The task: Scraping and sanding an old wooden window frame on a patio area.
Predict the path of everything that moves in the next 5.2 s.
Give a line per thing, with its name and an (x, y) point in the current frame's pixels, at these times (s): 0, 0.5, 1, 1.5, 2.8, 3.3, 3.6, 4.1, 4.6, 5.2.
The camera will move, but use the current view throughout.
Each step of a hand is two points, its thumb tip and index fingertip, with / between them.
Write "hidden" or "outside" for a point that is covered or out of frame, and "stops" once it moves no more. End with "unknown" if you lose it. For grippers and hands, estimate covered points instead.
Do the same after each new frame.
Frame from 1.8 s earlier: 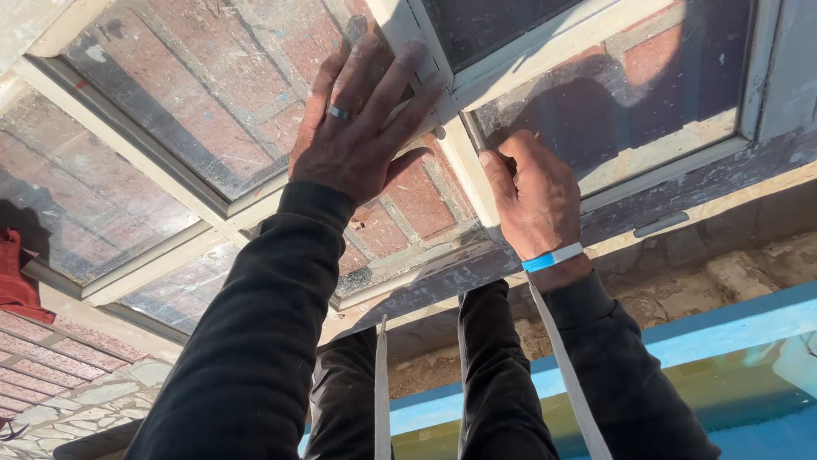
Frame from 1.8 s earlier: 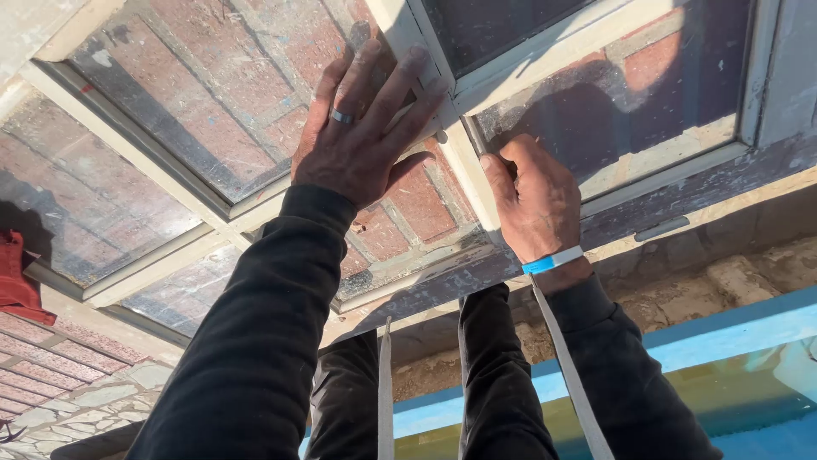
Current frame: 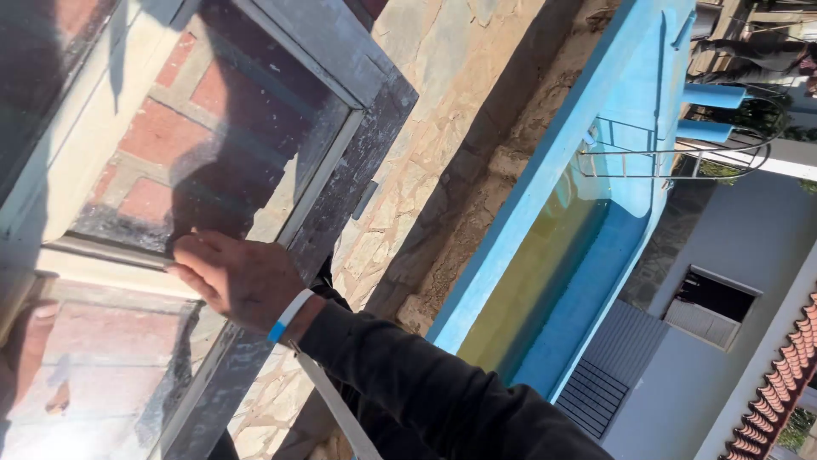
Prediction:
small worn sandpaper scrap: (179, 249) (185, 283) (159, 259) hidden hidden hidden hidden hidden hidden hidden
right hand: (166, 272)/(175, 260) (166, 284)/(180, 279) (165, 275)/(180, 271) (154, 269)/(178, 264) (221, 274)/(228, 274) (185, 264)/(187, 263) (192, 263)/(200, 262) (198, 250)/(196, 247) (218, 258)/(214, 254) (182, 245)/(168, 240)

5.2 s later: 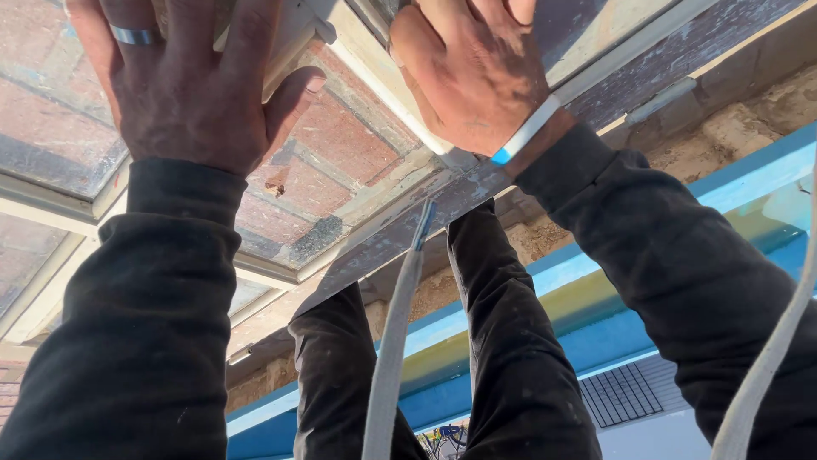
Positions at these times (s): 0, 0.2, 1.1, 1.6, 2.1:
left hand: (285, 102)/outside (283, 95)/outside (291, 84)/outside (293, 91)/outside (294, 94)/outside
right hand: (439, 67)/(431, 52) (471, 118)/(474, 116) (458, 119)/(463, 118) (422, 74)/(425, 63) (416, 66)/(414, 52)

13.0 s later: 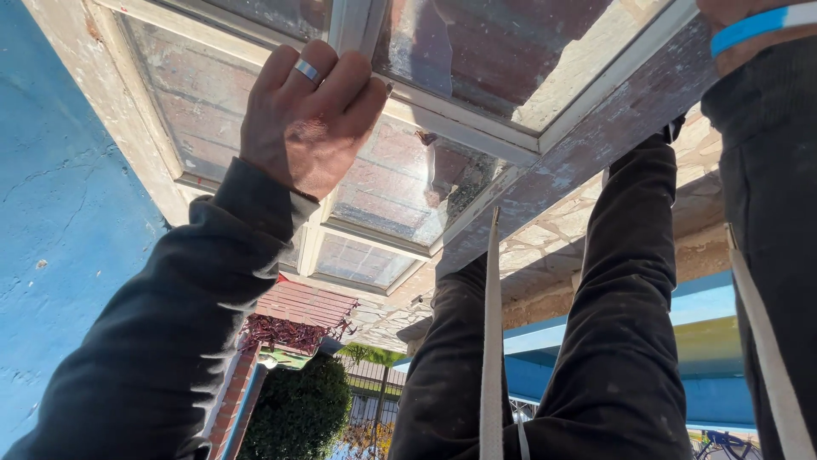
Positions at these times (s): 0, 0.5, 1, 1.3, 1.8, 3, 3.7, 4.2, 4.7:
red cloth rag: hidden (224, 278) (224, 278) (224, 278) (224, 278) (272, 324) (289, 303) stops
small maroon sandpaper sheet: hidden hidden hidden hidden hidden (215, 325) (259, 403) (290, 447) outside
left hand: (363, 100)/(358, 93) (368, 140)/(376, 128) (417, 189)/(405, 182) (414, 352)/(413, 342) (312, 346)/(294, 342) (260, 363)/(241, 349) (259, 403)/(258, 392) (289, 445)/(289, 426) outside/(297, 442)

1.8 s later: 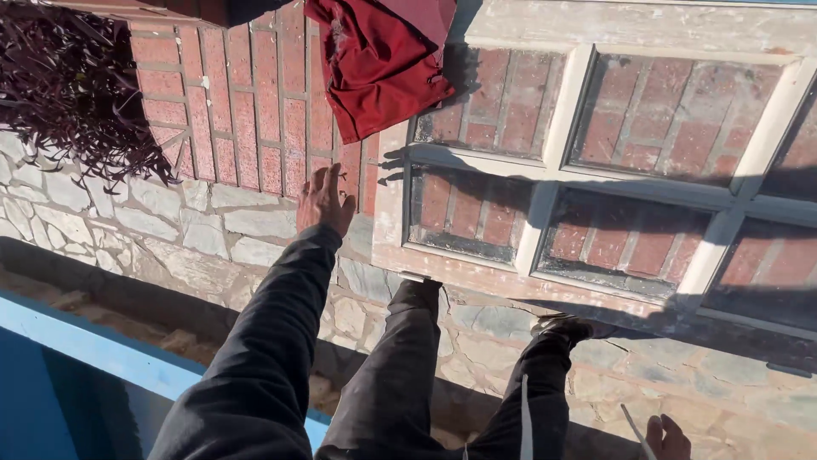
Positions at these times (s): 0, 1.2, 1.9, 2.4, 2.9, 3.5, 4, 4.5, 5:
red cloth rag: (377, 70) (280, 105) stops
small maroon sandpaper sheet: hidden (353, 52) (446, 216) (483, 295) (500, 325) (477, 347) (438, 383) (415, 395) (398, 429)
left hand: (349, 197)/(336, 168) (324, 142)/(331, 103) (408, 205)/(419, 197) (478, 292)/(483, 276) (474, 312)/(487, 298) (440, 329)/(458, 310) (435, 348)/(460, 332) (422, 337)/(441, 330) (419, 369)/(440, 380)
right hand: (652, 412)/(664, 407) (384, 58)/(395, 47) (468, 244)/(493, 227) (473, 312)/(499, 287) (490, 342)/(577, 334) (506, 382)/(508, 372) (493, 406)/(495, 383) (482, 417)/(491, 390) (463, 428)/(468, 407)

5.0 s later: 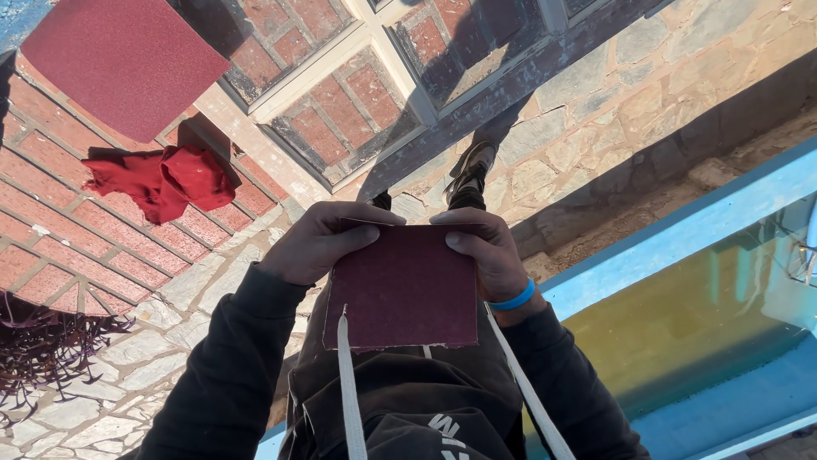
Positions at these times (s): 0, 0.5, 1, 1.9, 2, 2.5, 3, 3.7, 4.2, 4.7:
small maroon sandpaper sheet: (403, 284) (404, 300) (391, 329) (421, 325) (436, 322) (417, 275) (259, 258) (367, 289) (355, 320) (286, 232)
left hand: (375, 232)/(399, 225) (358, 270)/(388, 247) (392, 285)/(389, 285) (383, 291)/(377, 300) (353, 272)/(346, 286) (396, 253)/(395, 260) (229, 207)/(251, 231) (377, 252)/(363, 242) (379, 241)/(373, 243) (263, 154)/(260, 155)
right hand: (453, 240)/(440, 223) (441, 256)/(427, 256) (460, 297)/(450, 306) (457, 293)/(463, 293) (484, 278)/(489, 284) (452, 264)/(448, 256) (532, 234)/(541, 250) (424, 251)/(402, 244) (402, 259)/(395, 262) (445, 209)/(443, 209)

